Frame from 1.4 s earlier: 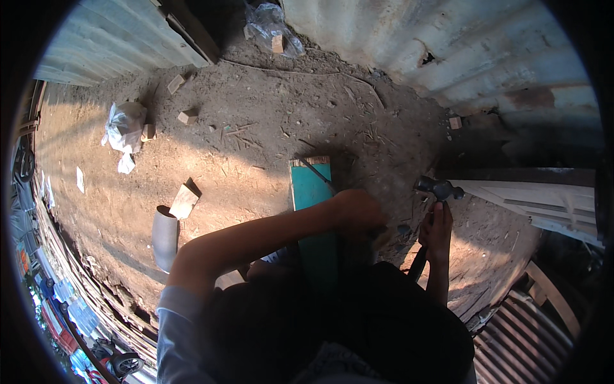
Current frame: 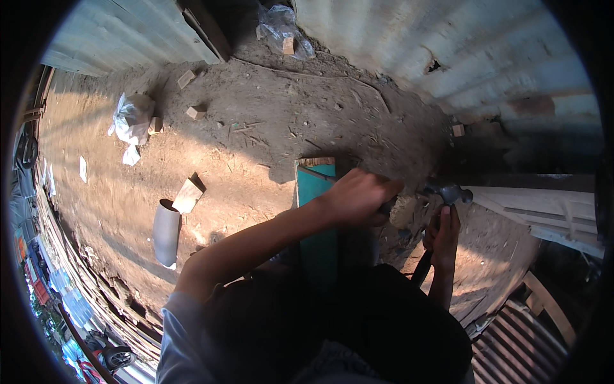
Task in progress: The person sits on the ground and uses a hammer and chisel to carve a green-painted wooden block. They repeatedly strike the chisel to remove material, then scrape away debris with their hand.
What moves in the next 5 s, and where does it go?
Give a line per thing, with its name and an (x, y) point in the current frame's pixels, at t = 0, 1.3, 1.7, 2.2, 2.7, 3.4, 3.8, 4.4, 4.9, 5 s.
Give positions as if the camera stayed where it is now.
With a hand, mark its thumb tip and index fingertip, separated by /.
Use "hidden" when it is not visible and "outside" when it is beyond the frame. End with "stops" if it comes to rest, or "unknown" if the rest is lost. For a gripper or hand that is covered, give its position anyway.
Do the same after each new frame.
ball-peen hammer with black handle: (443, 219) (451, 238) (427, 228) (457, 242) (451, 244) (391, 267) (389, 282) (378, 303) (380, 308) (380, 297)
chisel with worn wooden handle: (353, 189) (357, 188) (349, 179) (349, 205) (351, 198) (312, 218) stops
left hand: (379, 213)/(391, 190) (384, 212)/(392, 188) (374, 199)/(377, 184) (381, 231)/(383, 216) (373, 229)/(381, 209) (333, 244)/(329, 235) (330, 246)/(328, 239) (337, 243)/(330, 242) (333, 248)/(325, 245) (333, 252)/(326, 248)
right hand: (448, 204)/(437, 210) (454, 235)/(443, 231) (439, 229)/(430, 229) (472, 238)/(456, 237) (462, 242)/(447, 239) (379, 286)/(380, 266) (371, 302)/(384, 281) (361, 326)/(377, 305) (353, 333)/(370, 318) (350, 325)/(365, 311)

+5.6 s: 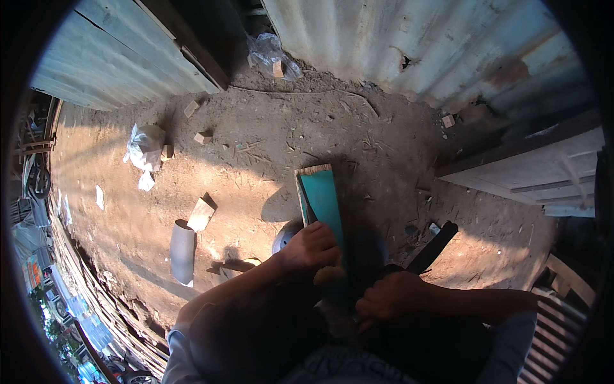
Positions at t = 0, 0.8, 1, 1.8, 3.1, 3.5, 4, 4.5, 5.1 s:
ball-peen hammer with black handle: (384, 293) (385, 283) (392, 272) (402, 272) (398, 306) (397, 301) (416, 256) (399, 259) (391, 237)
chisel with worn wooden handle: (315, 228) (300, 212) (298, 205) (325, 214) (329, 221) (327, 224) (288, 174) (296, 162) (372, 227)
left hand: (335, 260)/(331, 255) (321, 234)/(318, 234) (322, 227)/(315, 226) (347, 246)/(342, 240) (346, 253)/(341, 248) (341, 254)/(338, 250) (319, 171)/(321, 171) (330, 165)/(326, 163) (358, 263)/(370, 261)
right hand: (362, 328)/(372, 308) (370, 312)/(382, 291) (377, 302)/(390, 278) (387, 293)/(400, 272) (376, 332)/(384, 321) (374, 328)/(383, 315) (398, 260)/(405, 253) (389, 247)/(395, 245) (431, 243)/(436, 233)

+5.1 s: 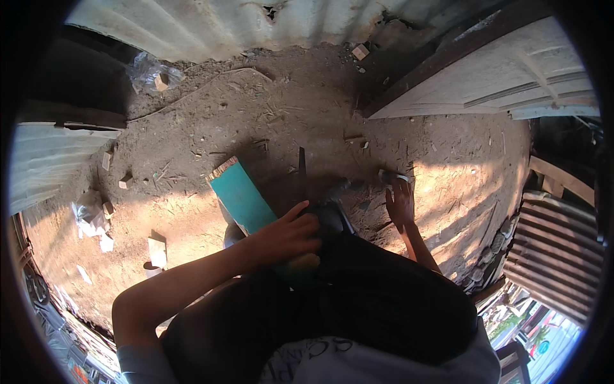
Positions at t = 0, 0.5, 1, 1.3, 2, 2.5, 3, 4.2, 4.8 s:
chisel with worn wooden handle: (303, 206) (291, 190) stops
small grey piece of sandpaper: (395, 178) (346, 150) (195, 179) (209, 173) (187, 158) (204, 163) (203, 168) (218, 163) (205, 173)
left hand: (303, 249)/(314, 244) (285, 248)/(291, 234) (283, 221)/(273, 195) (283, 209)/(264, 185) (276, 197)/(225, 203) (282, 193)/(229, 196) stops
right hand: (389, 190)/(391, 178) (354, 154)/(354, 149) (221, 177)/(219, 173) (237, 172)/(233, 168) (214, 160)/(220, 152) (227, 164)/(231, 157) (231, 170)/(231, 162) (243, 170)/(246, 159) (230, 186)/(235, 171)

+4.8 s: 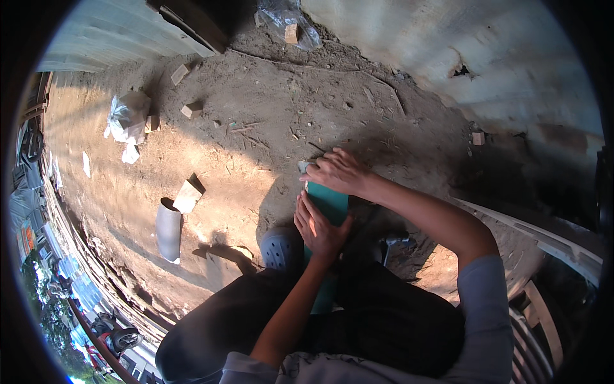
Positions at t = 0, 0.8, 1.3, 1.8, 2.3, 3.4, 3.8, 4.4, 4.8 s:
small grey piece of sandpaper: (305, 166) (301, 166) (334, 169) (389, 160) (302, 151) (317, 160) (374, 148) (353, 118) (324, 156)
right hand: (310, 183)/(322, 171) (305, 179)/(319, 172) (331, 181)/(346, 174) (379, 165)/(393, 164) (302, 161)/(318, 153) (318, 173)/(329, 166) (372, 155)/(384, 153) (349, 126)/(359, 124) (333, 162)/(337, 157)

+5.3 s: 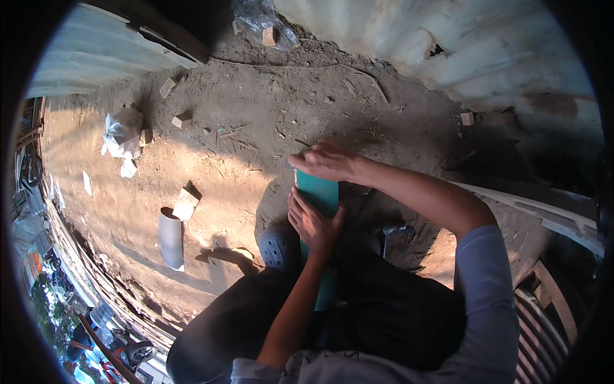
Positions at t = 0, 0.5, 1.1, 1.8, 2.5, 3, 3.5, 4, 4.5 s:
small grey piece of sandpaper: (295, 158) (301, 135) (303, 111) (318, 123) (296, 128) (299, 150) (297, 152) (309, 150) (309, 153)
right hand: (305, 162)/(305, 159) (307, 144)/(305, 140) (301, 126)/(304, 124) (310, 176)/(311, 173) (303, 140)/(309, 134) (299, 160)/(303, 153) (302, 164)/(305, 157) (313, 163)/(318, 156) (300, 166)/(302, 158)

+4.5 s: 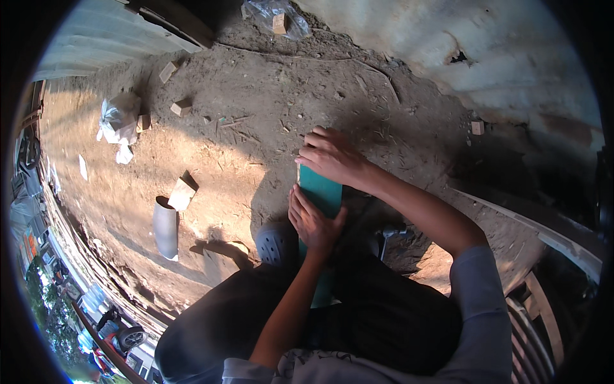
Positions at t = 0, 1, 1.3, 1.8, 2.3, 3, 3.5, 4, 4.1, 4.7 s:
small grey piece of sandpaper: (314, 149) (314, 156) (311, 158) (306, 154) (303, 154) (291, 156) (318, 160) (309, 156) (311, 157) (318, 157)
right hand: (304, 162)/(306, 153) (332, 171)/(327, 167) (330, 173)/(323, 165) (319, 178)/(307, 162) (323, 172)/(307, 159) (315, 176)/(299, 165) (333, 173)/(316, 161) (325, 170)/(309, 158) (329, 169)/(313, 156) (336, 177)/(329, 162)

